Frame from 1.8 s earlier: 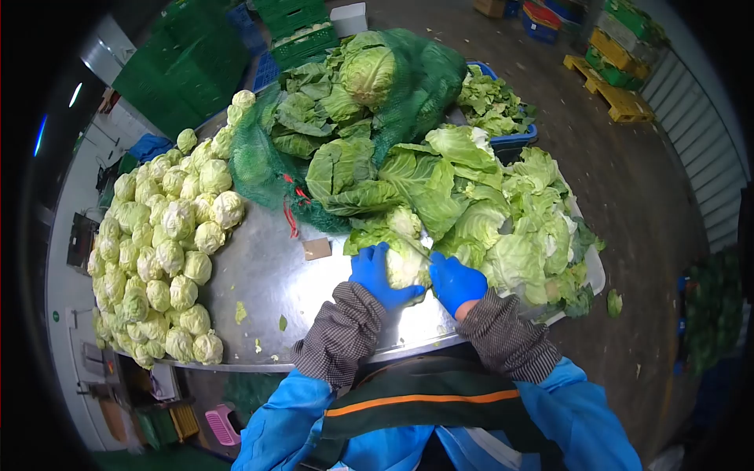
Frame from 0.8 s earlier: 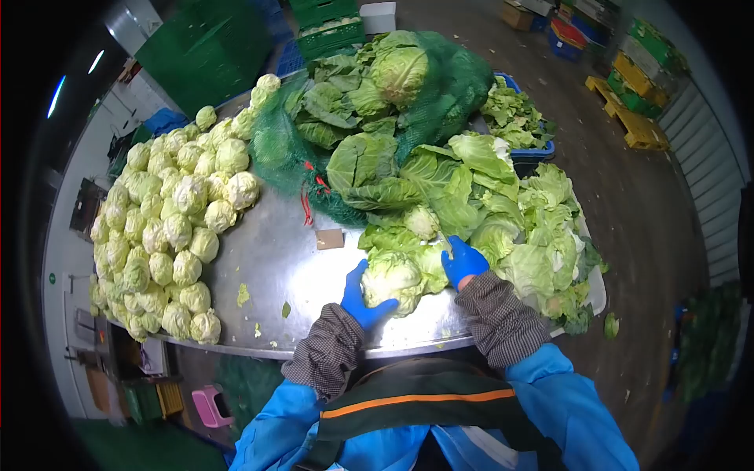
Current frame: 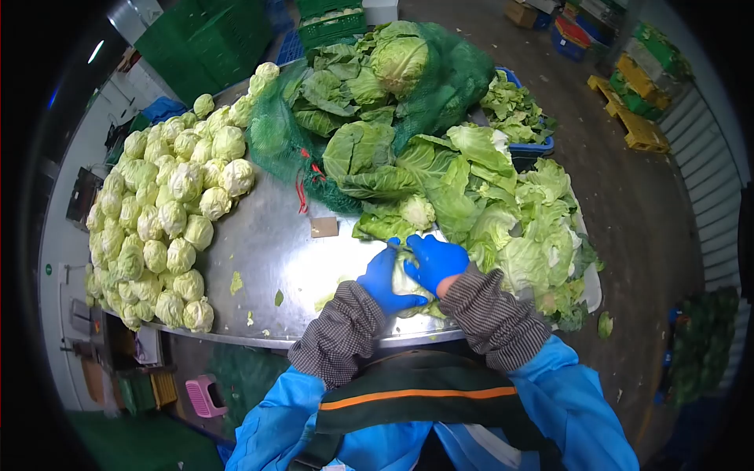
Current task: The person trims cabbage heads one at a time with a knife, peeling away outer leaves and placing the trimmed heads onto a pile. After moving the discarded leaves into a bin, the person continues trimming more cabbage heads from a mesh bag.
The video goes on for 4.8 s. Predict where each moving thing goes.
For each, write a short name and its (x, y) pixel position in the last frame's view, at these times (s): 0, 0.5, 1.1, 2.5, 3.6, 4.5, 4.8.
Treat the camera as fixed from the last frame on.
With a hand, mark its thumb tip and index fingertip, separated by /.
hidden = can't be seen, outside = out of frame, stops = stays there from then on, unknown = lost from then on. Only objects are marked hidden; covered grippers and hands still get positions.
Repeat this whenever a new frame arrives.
pale green cabbage head: (411, 280) (405, 287) (394, 294) (387, 286) (392, 270) (376, 262) (378, 261)
trimming knife: hidden hidden (420, 243) (462, 229) (440, 228) (437, 234) (427, 230)
left hand: (420, 301)/(393, 243) (419, 312)/(382, 253) (399, 328)/(372, 268) (342, 261)/(381, 253) (354, 248)/(394, 242) (349, 254)/(385, 243) (334, 250)/(388, 235)
right hand: (408, 264)/(414, 244) (390, 278)/(397, 251) (412, 259)/(423, 244) (460, 258)/(460, 246) (436, 260)/(437, 241) (437, 266)/(433, 251) (418, 267)/(427, 229)

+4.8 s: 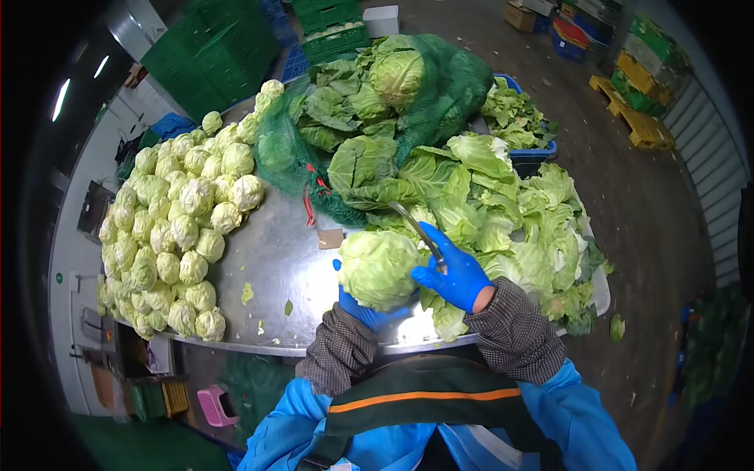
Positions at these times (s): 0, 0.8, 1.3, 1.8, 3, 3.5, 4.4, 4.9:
pale green cabbage head: (379, 270) (356, 262) (316, 253) (300, 250) (206, 160) stops
leafy green cabbage head: (363, 170) (363, 170) (363, 170) (363, 170) (363, 170) (377, 187) (369, 266) (372, 265)
trimming knife: (424, 238) (443, 200) (338, 217) (319, 208) hidden hidden (418, 256) (404, 258)
bunch of loose cabbage leaves: (495, 227) (495, 227) (495, 227) (495, 227) (487, 243) (555, 228) (558, 235) (558, 235)
left hand: (337, 259)/(388, 245) (312, 246)/(360, 240) (293, 251)/(326, 231) (265, 232)/(296, 223) (332, 126)/(332, 129) (378, 187)/(360, 155) (376, 273)/(342, 218) (385, 272)/(344, 225)
right hand: (415, 274)/(425, 238) (417, 238)/(416, 226) (333, 265)/(344, 217) (317, 234)/(322, 227) (409, 262)/(416, 238) (512, 214)/(526, 200) (410, 270)/(408, 275) (411, 275)/(415, 269)

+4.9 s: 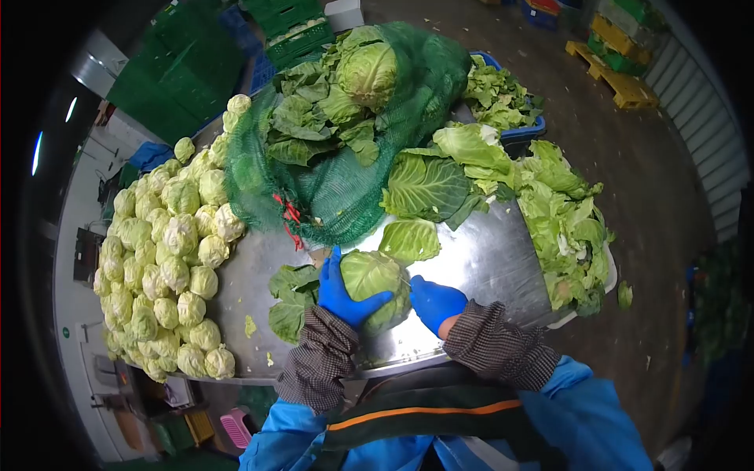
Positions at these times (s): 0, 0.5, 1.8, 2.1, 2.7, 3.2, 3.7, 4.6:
leafy green cabbage head: (371, 288) (372, 285) (423, 270) (424, 279) (426, 289) (441, 287) (453, 272) (428, 291)
trimming knife: (404, 278) hidden (470, 231) (468, 234) (464, 241) (471, 247) (479, 274) hidden
left hand: (386, 298)/(334, 252) (386, 297)/(345, 248) (414, 265)/(393, 242) (413, 282)/(390, 252) (416, 276)/(403, 245) (442, 291)/(420, 244) (458, 255)/(423, 227) (422, 300)/(392, 257)
right hand: (414, 295)/(417, 286) (416, 294)/(418, 286) (456, 257)/(466, 234) (459, 253)/(470, 228) (468, 273)/(470, 256) (466, 265)/(474, 247) (500, 304)/(504, 305) (510, 233)/(516, 222)

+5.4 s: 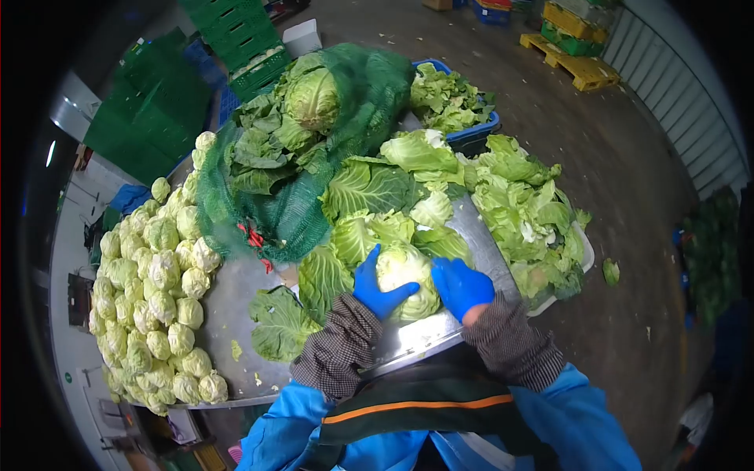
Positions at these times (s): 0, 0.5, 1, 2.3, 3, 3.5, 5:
leafy green cabbage head: (404, 283) (408, 285) (406, 280) (394, 271) (415, 244) (416, 251) (410, 270)
left hand: (414, 291)/(374, 251) (419, 292)/(373, 256) (417, 284)/(371, 253) (400, 289)/(352, 254) (437, 252)/(386, 213) (429, 276)/(390, 222) (412, 294)/(385, 243)
right hand: (438, 276)/(440, 266) (478, 251)/(478, 254) (451, 277)/(457, 276) (447, 259)/(450, 246) (453, 243)/(457, 242) (437, 242)/(454, 226) (430, 261)/(439, 250)

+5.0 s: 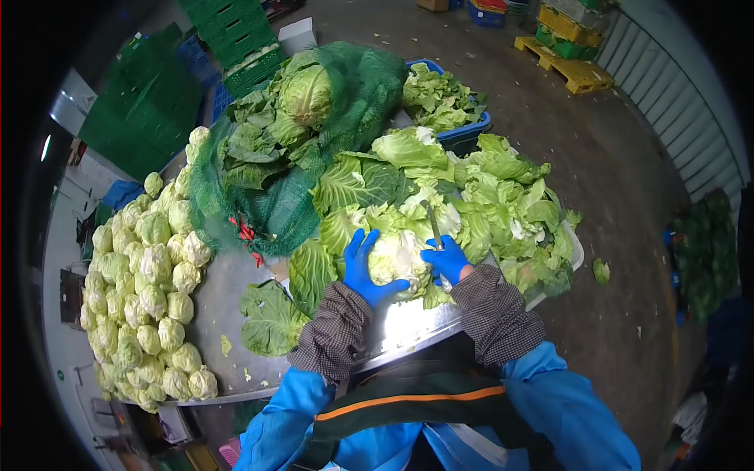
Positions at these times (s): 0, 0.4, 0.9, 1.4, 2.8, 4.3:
leafy green cabbage head: (399, 263) (388, 253) (388, 239) (391, 251) (396, 245) (388, 253)
trimming knife: (434, 226) (449, 243) (436, 242) (411, 221) (417, 214) hidden
left hand: (401, 287)/(375, 235) (391, 271)/(362, 224) (405, 252)/(358, 215) (389, 269)/(359, 217) (408, 268)/(370, 219) (392, 275)/(350, 226)
right hand: (419, 255)/(428, 244) (437, 277)/(442, 262) (423, 279)/(439, 262) (403, 234)/(408, 220) (419, 231)/(429, 228) (419, 260)/(436, 232)

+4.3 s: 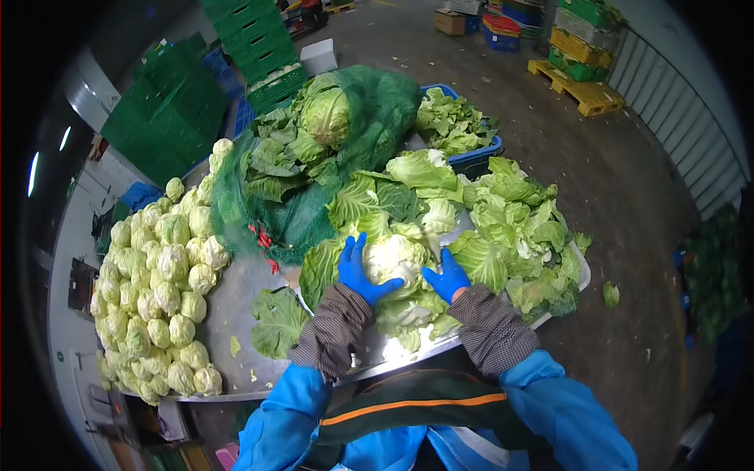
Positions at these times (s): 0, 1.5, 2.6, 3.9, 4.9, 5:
leafy green cabbage head: (396, 264) (361, 263) (361, 256) (392, 262) (405, 256) (405, 265)
trimming knife: hidden hidden (386, 240) (419, 247) hidden hidden
left hand: (398, 284)/(361, 238) (358, 263)/(338, 241) (366, 255)/(336, 223) (396, 286)/(361, 243) (413, 282)/(381, 234) (414, 292)/(381, 243)
right hand: (425, 274)/(442, 248) (399, 276)/(411, 252) (385, 265)/(397, 244) (412, 267)/(428, 252) (417, 240)/(432, 222) (415, 239)/(424, 223)

